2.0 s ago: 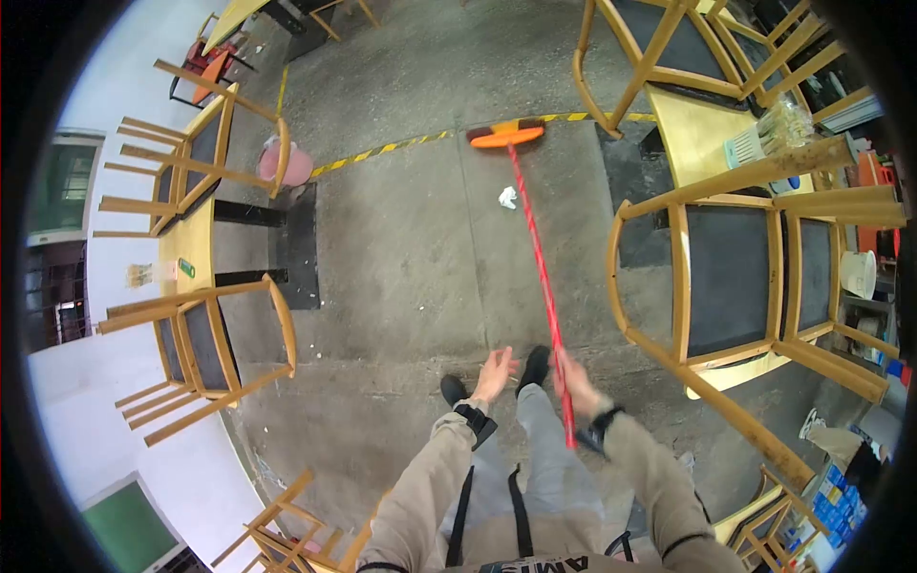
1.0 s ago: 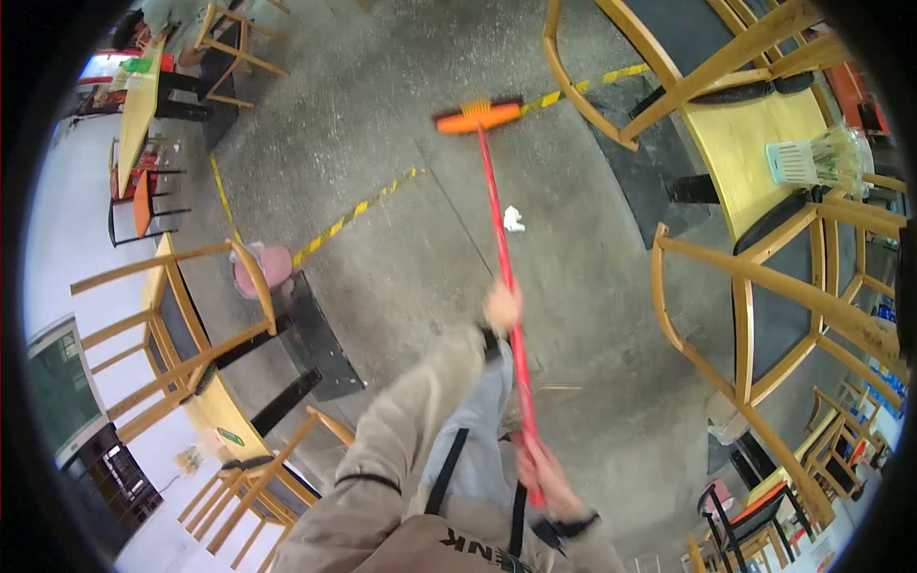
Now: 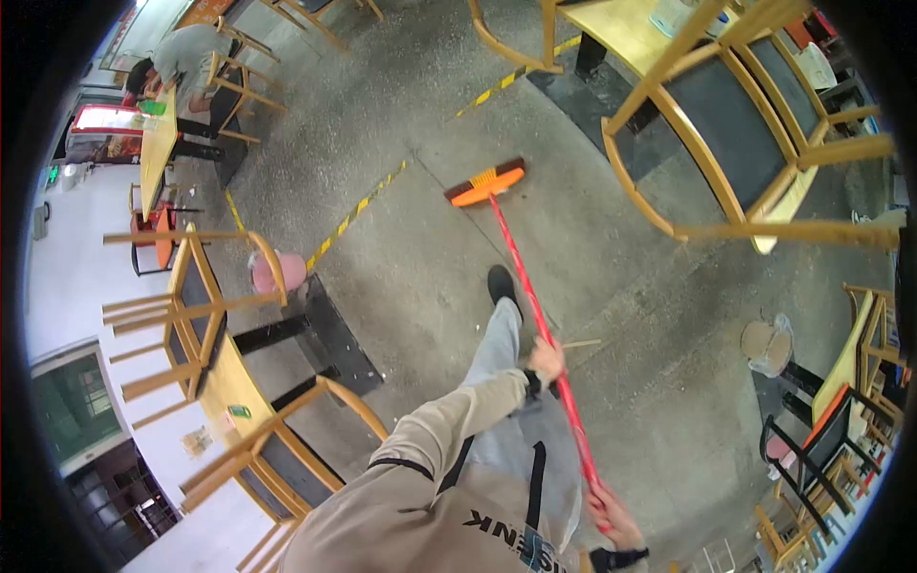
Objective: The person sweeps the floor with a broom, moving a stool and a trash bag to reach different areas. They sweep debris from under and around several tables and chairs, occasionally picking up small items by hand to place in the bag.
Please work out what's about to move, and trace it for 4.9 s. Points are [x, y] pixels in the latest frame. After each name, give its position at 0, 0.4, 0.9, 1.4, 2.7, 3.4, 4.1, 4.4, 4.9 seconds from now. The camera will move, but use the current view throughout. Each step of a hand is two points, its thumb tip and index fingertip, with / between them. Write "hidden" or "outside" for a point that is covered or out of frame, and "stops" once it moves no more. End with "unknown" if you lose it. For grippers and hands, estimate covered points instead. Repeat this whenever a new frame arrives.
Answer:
red-handled broom with orange head: [542, 327] [528, 378] [507, 372] [421, 274] [509, 392] [543, 451] [558, 542] outside [610, 551]
left hand: [554, 340]/[544, 345] [542, 385]/[532, 386] [523, 384]/[512, 384] [445, 303]/[445, 312] [525, 412]/[515, 427] [542, 490]/[530, 488] [544, 532]/[533, 529] outside/[506, 566] [590, 546]/[611, 526]
right hand: [595, 489]/[584, 488] [575, 531]/[565, 527] [546, 514]/[536, 517] [431, 433]/[425, 421] [476, 572]/[464, 553] outside outside outside outside

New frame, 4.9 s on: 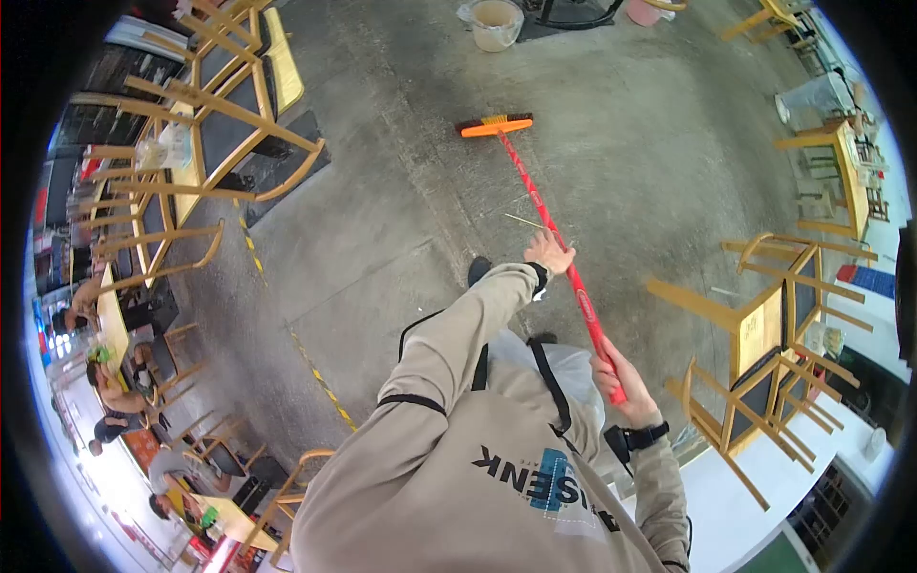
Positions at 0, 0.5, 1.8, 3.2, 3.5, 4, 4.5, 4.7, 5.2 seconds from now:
red-handled broom with orange head: [553, 232] [613, 363] [411, 412] [561, 414] [575, 406] [572, 418] [544, 403] [536, 402] [557, 452]
left hand: [570, 254]/[547, 225] [623, 364]/[610, 357] [433, 394]/[428, 394] [582, 390]/[578, 391] [612, 380]/[606, 379] [600, 393]/[594, 390] [593, 386]/[568, 386] [585, 406]/[581, 396] [599, 473]/[607, 467]
right hand: [611, 346]/[594, 337] [673, 447]/[663, 442] [467, 439]/[469, 444] [645, 400]/[637, 396] [678, 397]/[670, 390] [663, 419]/[654, 409] [652, 406]/[642, 398] [610, 413]/[606, 417] [578, 434]/[580, 426]

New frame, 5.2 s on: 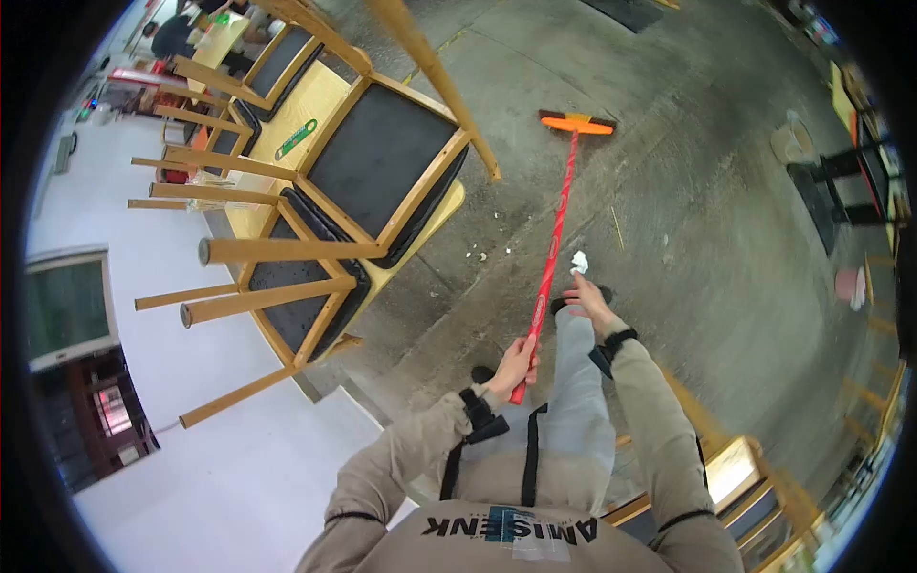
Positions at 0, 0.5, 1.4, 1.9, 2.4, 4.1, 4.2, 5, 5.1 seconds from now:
red-handled broom with orange head: [557, 236] [451, 385] [487, 314] [531, 252] [396, 422] [384, 456] [379, 452] [455, 399] [429, 429]
left hand: [532, 336]/[538, 349] [386, 527]/[383, 538] [406, 491]/[408, 502] [469, 388]/[467, 415] [350, 549]/[351, 553] [324, 547]/[325, 549] [323, 547]/[325, 550] [366, 510]/[357, 517] [346, 545]/[338, 553]
right hand: [576, 273]/[569, 284] [434, 411]/[434, 418] [463, 346]/[471, 348] [528, 252]/[527, 258] [386, 438]/[390, 441] [369, 472]/[368, 476] [366, 471]/[364, 474] [438, 401]/[437, 409] [406, 440]/[406, 446]

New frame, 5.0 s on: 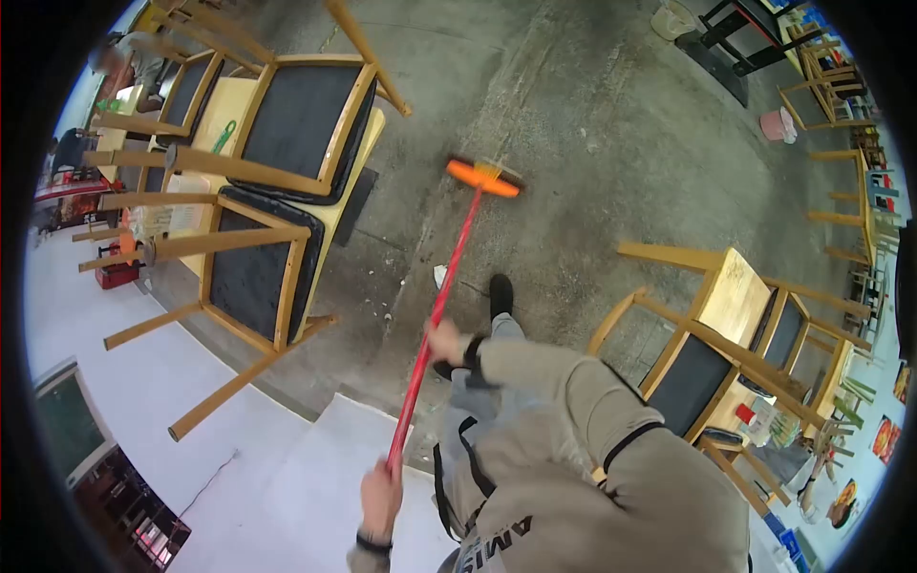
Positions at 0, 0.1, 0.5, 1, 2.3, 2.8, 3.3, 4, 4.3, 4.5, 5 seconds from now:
red-handled broom with orange head: [441, 301] [429, 345] [465, 252] [424, 348] [451, 260] [457, 172] [420, 304] [444, 290] [424, 358] [419, 290] [417, 237]
left hand: [399, 459]/[393, 476] [395, 515]/[392, 531] [431, 425]/[427, 439] [424, 522]/[428, 532] [442, 454]/[445, 460] [437, 292]/[432, 309] [444, 509]/[441, 519] [432, 463]/[440, 478] [440, 543]/[448, 558] [427, 483]/[433, 504] [430, 340]/[450, 365]
right hand: [428, 321]/[430, 332] [412, 374]/[414, 384] [450, 277]/[451, 291] [410, 406]/[413, 415] [440, 324]/[443, 334] [448, 188]/[451, 197] [420, 382]/[421, 408] [432, 332]/[434, 347] [421, 429]/[428, 442] [413, 345]/[417, 361] [438, 280]/[435, 286]

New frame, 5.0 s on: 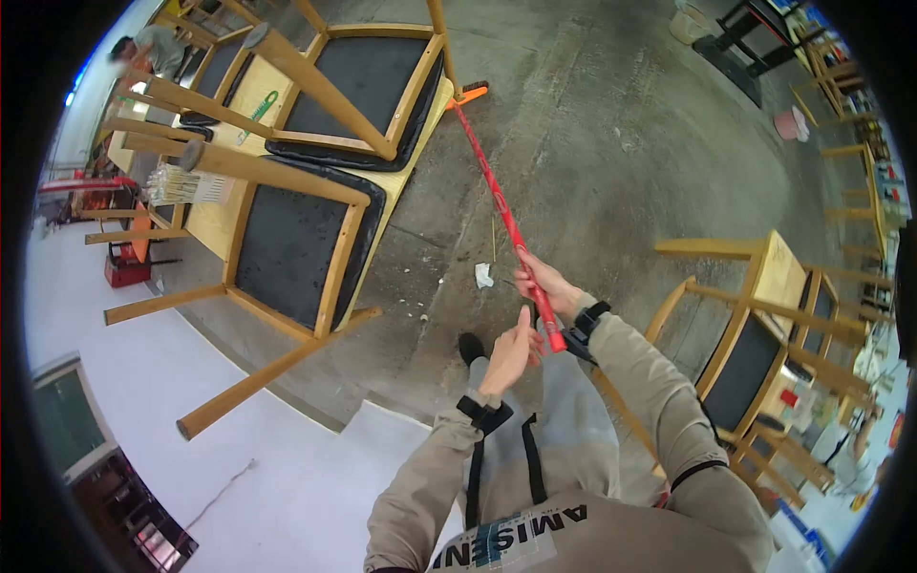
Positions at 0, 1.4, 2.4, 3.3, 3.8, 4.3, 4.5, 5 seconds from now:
red-handled broom with orange head: [500, 203] [544, 365] [580, 448] [591, 473] [515, 477] [556, 477] [548, 489] [442, 453]
left hand: [524, 312]/[538, 344] [556, 369]/[544, 373] [591, 454]/[577, 457] [602, 463]/[599, 467] [530, 456]/[531, 459] [591, 461]/[595, 467] [589, 478]/[592, 487] [467, 420]/[473, 422]
right hand: [523, 251]/[518, 258] [569, 483]/[557, 494] [626, 555]/[607, 553] [637, 551]/[618, 564] [589, 553]/[580, 561] [632, 562]/[624, 569] outside [505, 547]/[493, 551]

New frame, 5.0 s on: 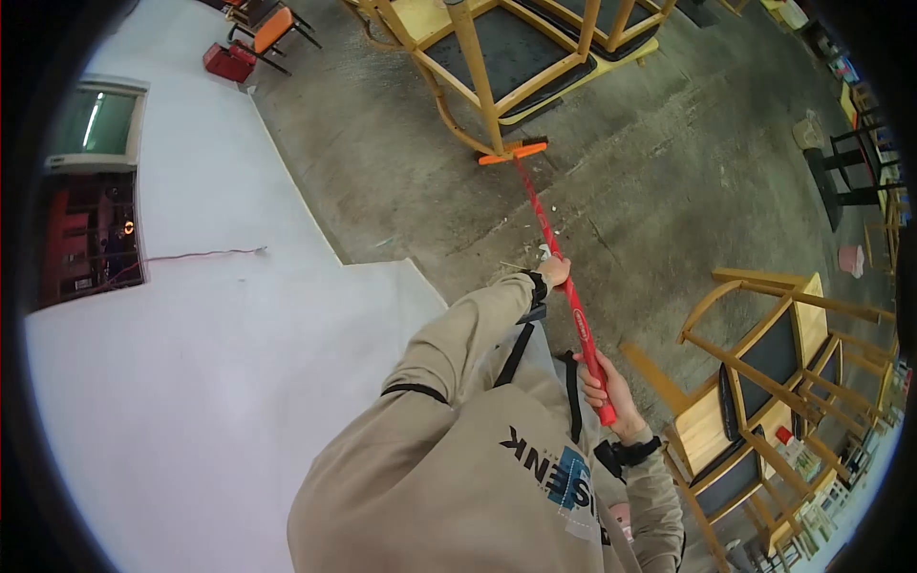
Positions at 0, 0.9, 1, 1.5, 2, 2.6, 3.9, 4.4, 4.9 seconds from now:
red-handled broom with orange head: [555, 251] [612, 465] [610, 454] [605, 387] [615, 455] [608, 412] [576, 557] [630, 502] [591, 491]
left hand: [567, 257]/[561, 270] [622, 468]/[617, 472] [621, 451]/[615, 459] [606, 400]/[598, 405] [613, 496]/[597, 503] [597, 418]/[584, 427] [556, 555]/[544, 558] [603, 487]/[593, 481] [542, 466]/[540, 451]
right hand: [600, 353]/[579, 361] [636, 565]/[625, 559] [634, 553]/[621, 547] [620, 486]/[606, 483] outside/[601, 567] [588, 512]/[582, 511] outside [587, 551]/[592, 541] [566, 556]/[567, 537]

